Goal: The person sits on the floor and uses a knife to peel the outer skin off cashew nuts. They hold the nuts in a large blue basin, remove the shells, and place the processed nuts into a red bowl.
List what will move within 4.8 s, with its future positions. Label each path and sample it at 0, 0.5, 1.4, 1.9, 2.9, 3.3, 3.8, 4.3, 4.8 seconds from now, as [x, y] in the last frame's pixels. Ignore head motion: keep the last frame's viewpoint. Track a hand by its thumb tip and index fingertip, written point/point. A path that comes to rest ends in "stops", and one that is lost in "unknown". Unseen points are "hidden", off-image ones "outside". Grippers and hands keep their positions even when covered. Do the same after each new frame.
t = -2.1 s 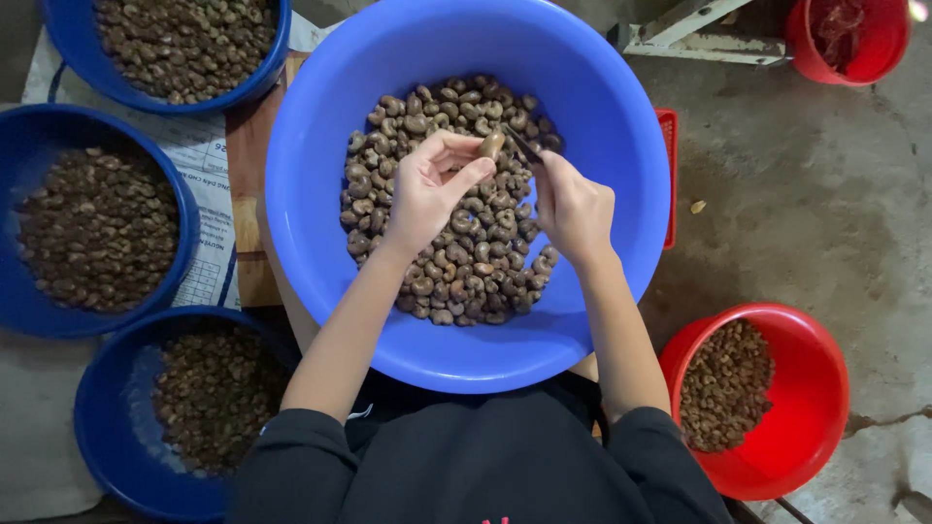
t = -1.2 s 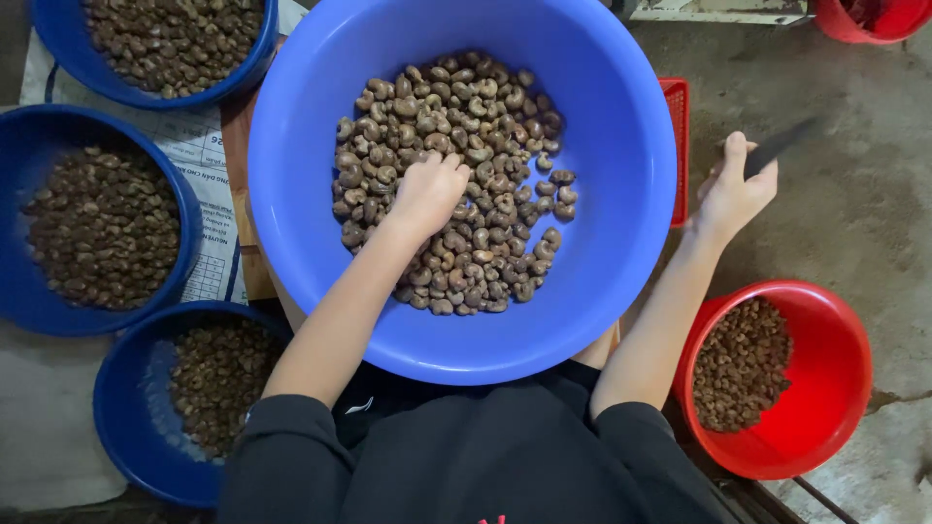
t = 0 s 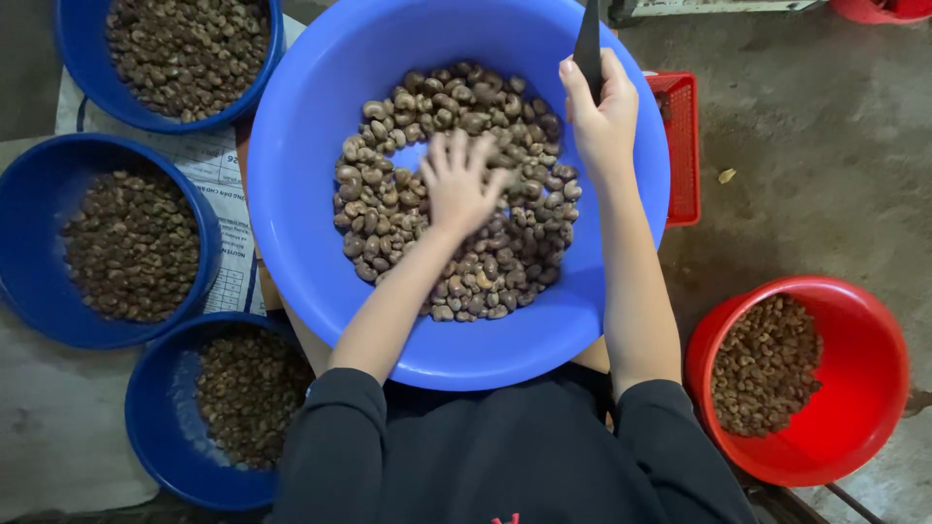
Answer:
dark-bladed knife: [588, 49] [580, 54] [537, 77] [495, 103] [496, 124] [494, 123] [511, 112] [509, 114] [498, 118]
brown cashew nut: hidden hidden [482, 143] [463, 129] [440, 120] [439, 110] [482, 141] [470, 127] [452, 109]
left hand: [503, 166]/[488, 133] [430, 123]/[448, 94] [490, 159]/[494, 130] [470, 141]/[467, 116] [443, 133]/[436, 110] [436, 133]/[438, 117] [473, 158]/[477, 135] [466, 141]/[469, 123] [441, 124]/[444, 113]
right hand: [566, 64]/[569, 77] [561, 69]/[563, 84] [517, 97]/[526, 101] [466, 131]/[474, 108] [509, 134]/[498, 121] [513, 140]/[504, 121] [488, 141]/[484, 123] [509, 126]/[494, 107] [506, 137]/[508, 126]

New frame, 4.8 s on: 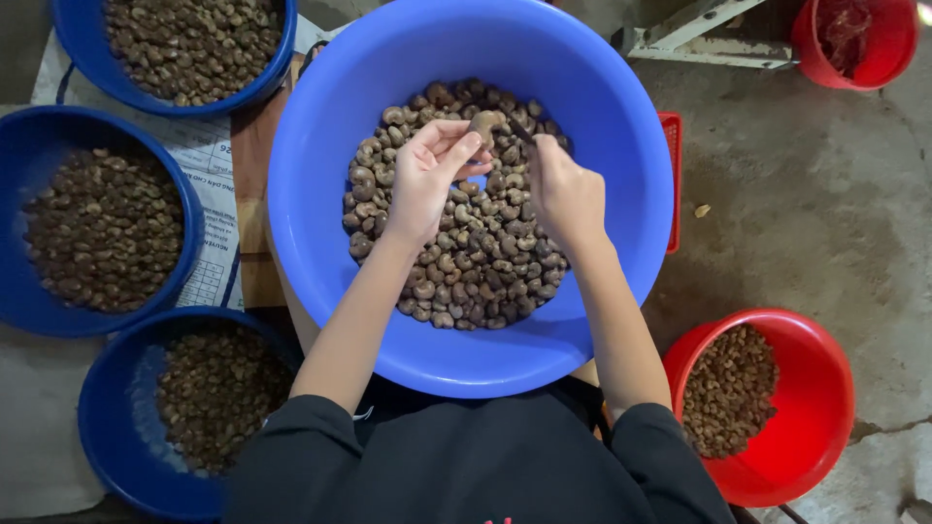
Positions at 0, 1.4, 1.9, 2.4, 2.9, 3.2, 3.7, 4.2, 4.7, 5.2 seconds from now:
dark-bladed knife: [526, 137] [541, 152] [527, 144] [544, 136] [743, 156] [782, 140] [544, 122] [538, 130] [515, 137] [519, 138]
brown cashew nut: [488, 124] [503, 148] [482, 143] [515, 162] [697, 164] hidden hidden hidden hidden hidden
brown cashew nut: hidden hidden hidden hidden hidden hidden [508, 154] [510, 155] [483, 129] [481, 128]
left hand: [477, 137]/[478, 126] [488, 149]/[506, 156] [492, 158]/[487, 146] [510, 175]/[508, 168] [493, 178]/[500, 169] [492, 202]/[481, 203] [510, 164]/[515, 142] [502, 161]/[506, 147] [475, 142]/[474, 123] [472, 136]/[472, 120]
right hand: [532, 155]/[534, 145] [537, 156]/[522, 150] [537, 156]/[536, 161] [542, 148]/[535, 153] [718, 144]/[730, 160] [752, 123]/[743, 139] [521, 146]/[530, 128] [521, 147]/[530, 133] [527, 160]/[522, 142] [531, 160]/[527, 141]

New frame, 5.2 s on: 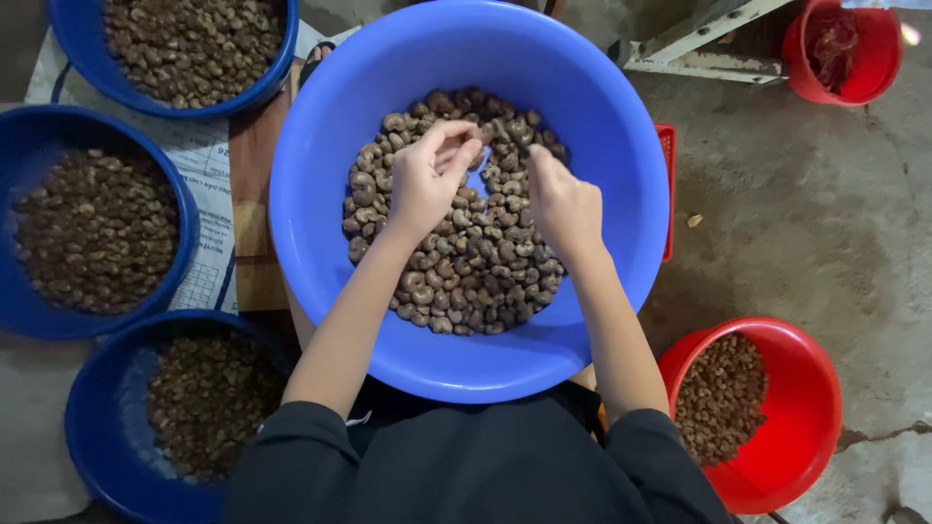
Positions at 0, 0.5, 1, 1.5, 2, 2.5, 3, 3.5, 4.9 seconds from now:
dark-bladed knife: [520, 144] [522, 139] [526, 142] [556, 134] [543, 151] [525, 152] [528, 151] [537, 149] [554, 125]
brown cashew nut: [484, 134] [478, 127] [484, 139] [520, 169] [511, 158] [489, 132] [489, 133] [495, 137] hidden
left hand: [474, 142]/[474, 126] [469, 135]/[472, 122] [483, 148]/[483, 131] [519, 183]/[518, 150] [510, 170]/[510, 151] [487, 145]/[482, 134] [482, 146]/[481, 135] [482, 147]/[485, 138] [449, 162]/[461, 147]
right hand: [531, 167]/[528, 148] [536, 163]/[531, 147] [535, 164]/[534, 150] [534, 160]/[525, 151] [526, 160]/[534, 148] [526, 169]/[523, 155] [535, 169]/[536, 155] [540, 166]/[540, 155] [533, 141]/[544, 150]

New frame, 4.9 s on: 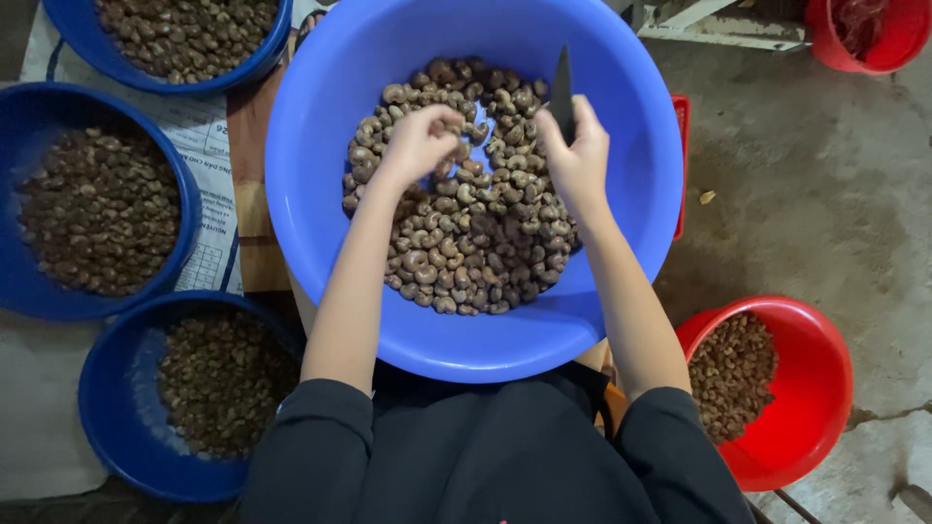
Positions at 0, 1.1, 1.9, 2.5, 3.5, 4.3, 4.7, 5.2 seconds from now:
dark-bladed knife: [562, 98] [526, 114] [521, 130] [531, 131] [546, 122] [522, 120] [534, 109] [534, 118]
brown cashew nut: [456, 130] [478, 97] [491, 108] [491, 113] [511, 131] [483, 107] [508, 132] [497, 112]
left hand: [452, 139]/[464, 123] [478, 113]/[468, 98] [486, 125]/[483, 105] [485, 124]/[483, 104] [502, 139]/[512, 120] [477, 118]/[477, 96] [507, 144]/[508, 121] [487, 116]/[496, 93]
right hand: [540, 114]/[550, 125] [532, 129]/[530, 117] [526, 138]/[526, 135] [529, 140]/[529, 131] [517, 139]/[525, 119] [534, 138]/[530, 123] [521, 136]/[521, 116] [525, 134]/[528, 128]

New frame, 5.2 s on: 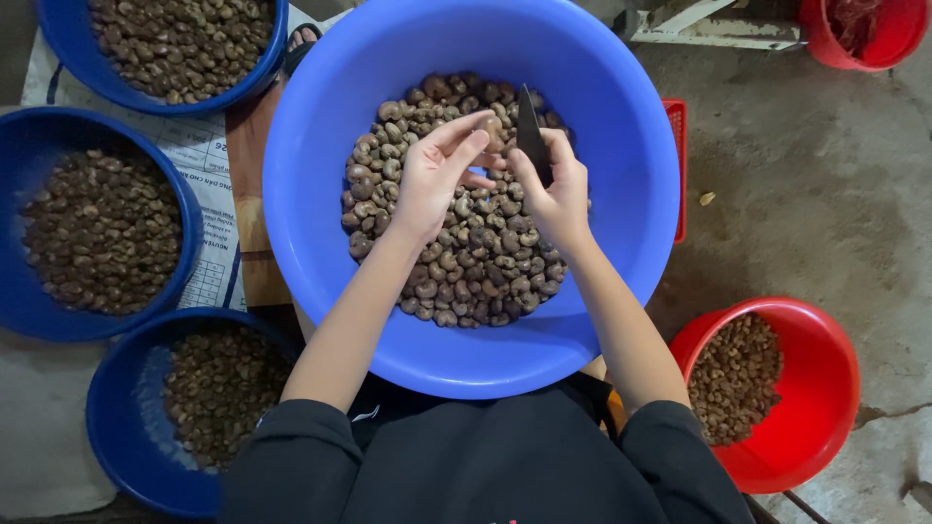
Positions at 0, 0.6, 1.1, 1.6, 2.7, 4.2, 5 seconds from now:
dark-bladed knife: [530, 135] [521, 138] [545, 133] [539, 150] [574, 135] [504, 137] [512, 132]
brown cashew nut: [492, 131] [491, 127] [503, 142] [513, 167] [530, 181] hidden hidden
left hand: [483, 136]/[491, 113] [481, 141]/[485, 119] [490, 152]/[498, 128] [508, 170]/[528, 199] [527, 184]/[522, 206] [475, 135]/[467, 119] [479, 136]/[463, 124]
right hand: [521, 151]/[524, 144] [526, 154]/[525, 140] [541, 143]/[537, 135] [518, 174]/[512, 154] [543, 162]/[540, 135] [520, 156]/[517, 140] [526, 153]/[524, 137]

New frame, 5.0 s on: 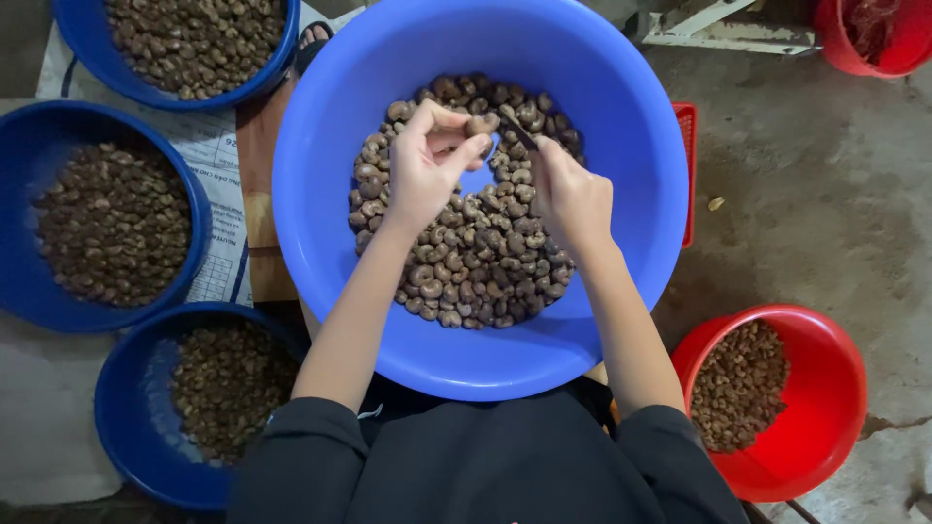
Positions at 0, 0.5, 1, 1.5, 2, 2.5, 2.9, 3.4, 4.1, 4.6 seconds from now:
dark-bladed knife: [521, 135] [532, 139] [557, 139] [536, 142] [552, 133] [543, 132] [518, 141] [524, 142] stops
brown cashew nut: [481, 125] [495, 142] [522, 153] [500, 129] [508, 144] [512, 150] [496, 138] [499, 142] [492, 131] [494, 134]
left hand: [488, 139]/[473, 126] [498, 151]/[485, 138] [516, 161]/[529, 150] [498, 146]/[499, 129] [504, 157]/[508, 136] [513, 161]/[517, 135] [504, 147]/[507, 164] [502, 156]/[505, 150] [495, 145]/[507, 143] [490, 145]/[505, 158]
right hand: [534, 156]/[533, 140] [537, 153]/[535, 144] [533, 156]/[538, 137] [543, 157]/[540, 145] [555, 144]/[548, 153] [532, 161]/[529, 158] [525, 163]/[523, 155] [530, 163]/[531, 158] stops

